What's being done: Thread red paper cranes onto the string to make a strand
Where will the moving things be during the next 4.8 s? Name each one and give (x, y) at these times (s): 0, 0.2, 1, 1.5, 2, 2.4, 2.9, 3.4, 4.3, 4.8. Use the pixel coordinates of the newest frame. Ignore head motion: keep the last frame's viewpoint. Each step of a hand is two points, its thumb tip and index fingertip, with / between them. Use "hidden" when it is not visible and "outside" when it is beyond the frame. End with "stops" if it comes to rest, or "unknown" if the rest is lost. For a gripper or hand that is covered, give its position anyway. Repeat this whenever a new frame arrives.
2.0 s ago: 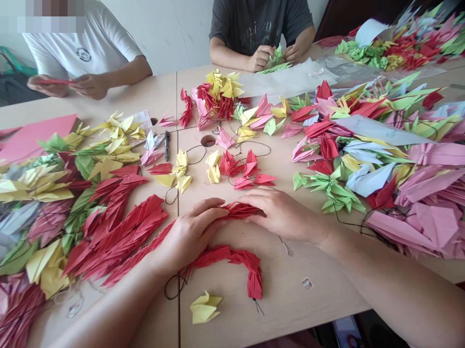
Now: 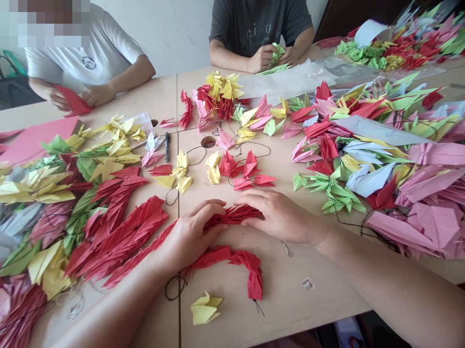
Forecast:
strand of stacked red paper cranes: (234, 215) (232, 219) (230, 216) (233, 215) (233, 213) (233, 212) (233, 212) (237, 214) (229, 220) (220, 220)
left hand: (223, 222)/(225, 215) (223, 222)/(223, 219) (223, 223)/(224, 209) (223, 223)/(229, 217) (223, 221)/(230, 219) (222, 218)/(225, 218) (224, 219)/(228, 217) (226, 219)/(229, 220) (231, 230)/(232, 219) (203, 236)/(217, 202)
right hand: (242, 219)/(232, 208) (241, 223)/(227, 215) (244, 216)/(229, 212) (239, 218)/(239, 216) (241, 213)/(245, 218) (242, 211)/(247, 217) (241, 210)/(243, 216) (235, 223)/(233, 212) (237, 218)/(224, 214) (234, 222)/(223, 215)

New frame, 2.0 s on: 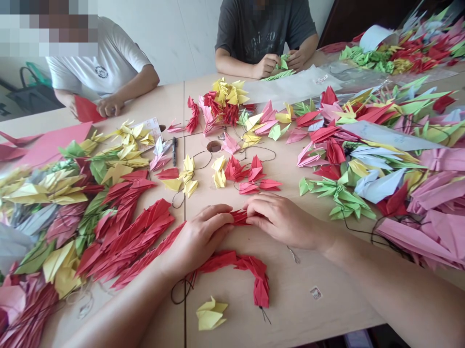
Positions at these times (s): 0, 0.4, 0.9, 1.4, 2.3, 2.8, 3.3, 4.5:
strand of stacked red paper cranes: (239, 217) (238, 216) (239, 216) (243, 218) (235, 224) (226, 223) (229, 219) (222, 223)
left hand: (229, 225)/(236, 222) (228, 222)/(231, 222) (229, 223)/(234, 221) (231, 223)/(235, 224) (237, 234)/(237, 223) (209, 239)/(223, 206) (215, 231)/(227, 211) (202, 207)/(217, 200)
right hand: (247, 217)/(251, 223) (248, 215)/(253, 222) (247, 214)/(249, 221) (241, 227)/(239, 216) (243, 222)/(230, 218) (239, 226)/(229, 219) (239, 222)/(229, 211) (234, 231)/(229, 220)

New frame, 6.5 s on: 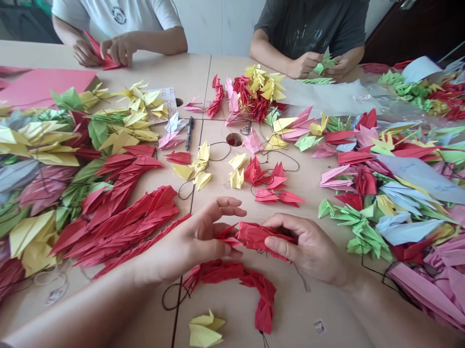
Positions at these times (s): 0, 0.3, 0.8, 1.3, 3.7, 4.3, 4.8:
strand of stacked red paper cranes: (252, 236) (254, 230) (249, 236) (250, 233) (242, 226) stops
left hand: (234, 250)/(243, 207) (233, 221)/(231, 215) (243, 243)/(244, 231) (233, 232)/(243, 231) unknown
right hand: (262, 237)/(257, 236) (263, 234)/(256, 230) (260, 241)/(256, 236) (255, 243)/(247, 225) (259, 241)/(248, 210) stops

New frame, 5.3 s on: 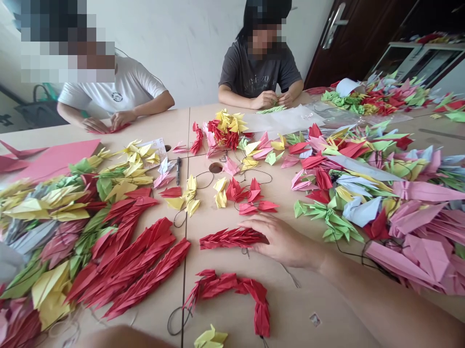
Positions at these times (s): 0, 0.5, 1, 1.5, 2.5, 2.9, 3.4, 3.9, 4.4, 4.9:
strand of stacked red paper cranes: (232, 238) (237, 241) (237, 237) (238, 238) (239, 238) (239, 241) (238, 241) (239, 243) stops
right hand: (250, 246)/(236, 226) (253, 242)/(241, 237) (252, 235)/(238, 226) (250, 239)/(238, 230) (255, 234)/(249, 232) (254, 237)/(242, 235) (254, 233)/(242, 230) (251, 239)/(244, 234) (246, 261)/(240, 237) (248, 250)/(238, 239)

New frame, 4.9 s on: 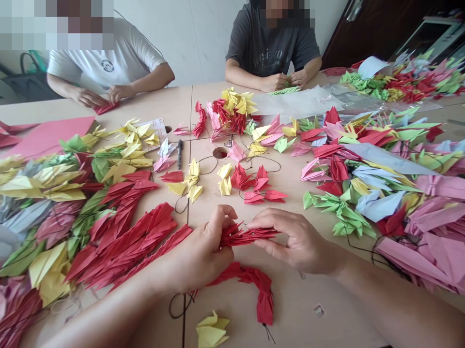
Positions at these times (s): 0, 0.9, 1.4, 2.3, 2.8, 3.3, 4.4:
strand of stacked red paper cranes: (243, 236) (244, 235) (242, 227) (248, 237) (242, 231) (243, 223) (244, 229)
left hand: (222, 249)/(235, 230) (228, 250)/(241, 222) (223, 252)/(238, 194) (237, 244)/(240, 194) (235, 255)/(235, 197) (217, 223)/(229, 199) (239, 231)/(242, 216)
right hand: (255, 241)/(245, 229) (256, 241)/(249, 235) (260, 227)/(256, 225) (256, 256)/(244, 229) (256, 234)/(247, 228) (258, 226)/(252, 221) (260, 230)/(253, 226)

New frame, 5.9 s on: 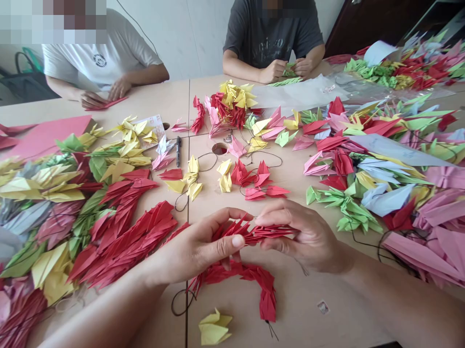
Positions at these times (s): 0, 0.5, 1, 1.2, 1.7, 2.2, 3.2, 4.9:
strand of stacked red paper cranes: (251, 233) (251, 237) (250, 242) (247, 239) (250, 243) (240, 259) (200, 281) hidden
left hand: (249, 235)/(254, 227) (253, 241)/(255, 226) (259, 241)/(260, 224) (261, 246)/(259, 213) (266, 252)/(264, 211) (258, 243)/(260, 252) (218, 248)/(246, 208) (211, 192)/(238, 210)
right hand: (264, 247)/(256, 228) (261, 255)/(247, 233) (256, 265)/(239, 234) (252, 260)/(237, 229) (255, 252)/(243, 243) (252, 263)/(230, 240) (188, 290)/(216, 254) unknown

